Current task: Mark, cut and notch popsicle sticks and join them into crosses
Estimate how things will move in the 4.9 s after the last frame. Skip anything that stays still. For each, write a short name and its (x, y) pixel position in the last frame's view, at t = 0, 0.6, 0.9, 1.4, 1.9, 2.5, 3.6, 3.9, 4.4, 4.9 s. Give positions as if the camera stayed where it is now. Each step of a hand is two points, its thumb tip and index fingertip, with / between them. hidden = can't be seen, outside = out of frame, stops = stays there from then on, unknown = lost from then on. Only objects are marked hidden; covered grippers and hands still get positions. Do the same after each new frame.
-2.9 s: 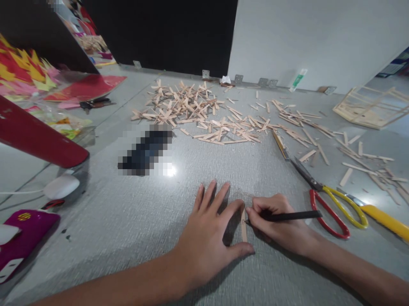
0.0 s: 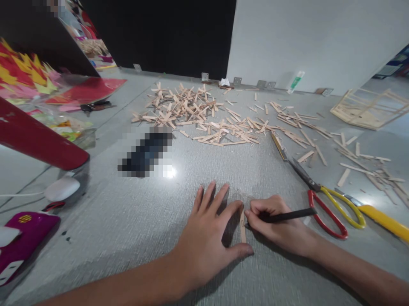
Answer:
wooden popsicle stick: hidden (243, 227) (238, 219) (236, 198) (242, 219) (241, 223) (238, 213) (239, 215) (244, 229) (242, 226)
black pen: (283, 217) (286, 212) (309, 201) (361, 234) (284, 213) (265, 201) stops
large yellow utility knife: (377, 216) (377, 216) (377, 216) (377, 216) (377, 216) hidden (380, 199) (376, 193) (333, 212) (313, 198)
right hand: (244, 213)/(267, 224) (244, 210)/(266, 225) (258, 183)/(271, 206) (282, 195)/(295, 215) (277, 195)/(273, 188) (333, 179)/(323, 181) (371, 199)/(381, 206) (399, 195)/(378, 184) (290, 213)/(294, 210) (277, 189)/(272, 189)

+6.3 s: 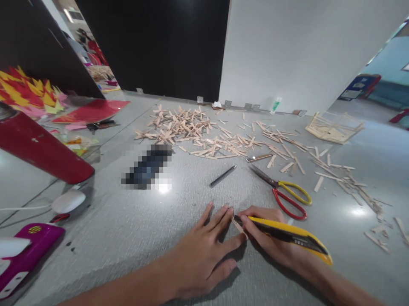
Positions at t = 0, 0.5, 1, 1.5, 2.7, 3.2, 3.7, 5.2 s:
large yellow utility knife: (286, 233) (288, 250) (292, 248) (287, 232) (294, 248) (287, 231) (289, 250) (286, 246)
left hand: (231, 264)/(249, 234) (226, 259)/(250, 238) (226, 256)/(250, 237) (228, 261)/(250, 238) (234, 260)/(249, 237) (229, 262)/(249, 240) stops
right hand: (240, 218)/(243, 232) (241, 221)/(249, 236) (241, 222)/(252, 237) (242, 213)/(252, 233) (244, 219)/(249, 235) stops

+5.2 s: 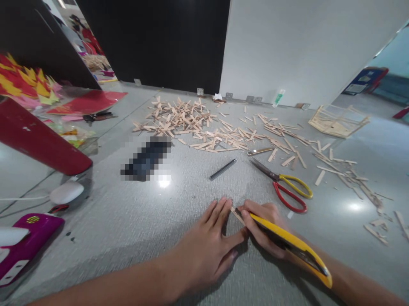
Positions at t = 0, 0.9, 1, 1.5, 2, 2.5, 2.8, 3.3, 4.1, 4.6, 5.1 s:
wooden popsicle stick: (238, 217) (238, 216) (238, 215) (237, 214) (236, 214) (213, 192) (276, 156) (279, 169) (238, 183) (243, 209) (243, 209)
large yellow utility knife: (286, 238) (283, 222) (283, 221) (285, 244) (291, 249) (332, 271) (341, 280) (298, 245) (317, 253) (373, 238) (373, 238)
left hand: (229, 250)/(250, 227) (230, 253)/(248, 223) (230, 253)/(247, 224) (227, 251)/(244, 224) (231, 243)/(243, 218) (203, 193)/(206, 203) (259, 169)/(259, 180) (251, 184)/(257, 201) (232, 189)/(228, 194) (240, 214)/(231, 219) (239, 214)/(232, 218)
right hand: (241, 212)/(248, 225) (241, 207)/(246, 221) (241, 207)/(245, 221) (243, 214)/(247, 228) (246, 214)/(245, 224) (251, 211)/(246, 213) (251, 212)/(244, 214) (248, 216)/(242, 216) (307, 220)/(284, 213) (259, 151)/(259, 147) (264, 150)/(264, 153)

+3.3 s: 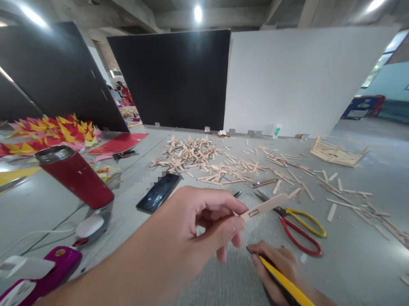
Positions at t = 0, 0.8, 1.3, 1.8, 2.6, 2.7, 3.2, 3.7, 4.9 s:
wooden popsicle stick: (262, 208) (240, 218) (250, 249) (250, 249) (252, 251) (252, 251) (253, 251) (253, 251) (252, 242)
large yellow utility knife: (283, 281) (321, 302) (374, 284) stops
slim gold craft knife: (264, 183) (264, 183) (264, 183) (265, 180) (265, 253) (266, 255) (266, 255) (266, 256) (260, 247)
left hand: (241, 221)/(248, 237) (236, 225)/(232, 231) (246, 255)/(237, 260) (246, 254)/(238, 260) (241, 249)/(235, 257) (241, 250)/(235, 257) (241, 249)/(236, 257) (244, 252)/(236, 259) (249, 257)/(245, 250)
right hand: (255, 257)/(248, 257) (324, 265)/(296, 255) (262, 183)/(261, 179) (266, 182)/(267, 185) (279, 265)/(266, 252) (281, 266)/(267, 257) (296, 267)/(268, 254) (297, 270)/(268, 256) (278, 250)/(271, 257)

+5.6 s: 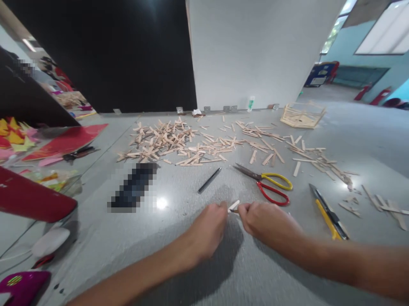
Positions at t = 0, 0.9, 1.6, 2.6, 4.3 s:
wooden popsicle stick: (233, 207) (233, 202) (237, 174) (237, 175) (240, 179)
slim gold craft knife: (236, 212) (237, 208) (255, 198) (240, 204) (250, 209)
left hand: (232, 227)/(229, 222) (233, 218)/(229, 215) (217, 184)/(219, 204) (211, 192)/(211, 211) (226, 191)/(209, 219)
right hand: (254, 210)/(249, 215) (256, 207)/(250, 212) (258, 203)/(255, 225) (232, 210)/(246, 237) (234, 227)/(235, 232)

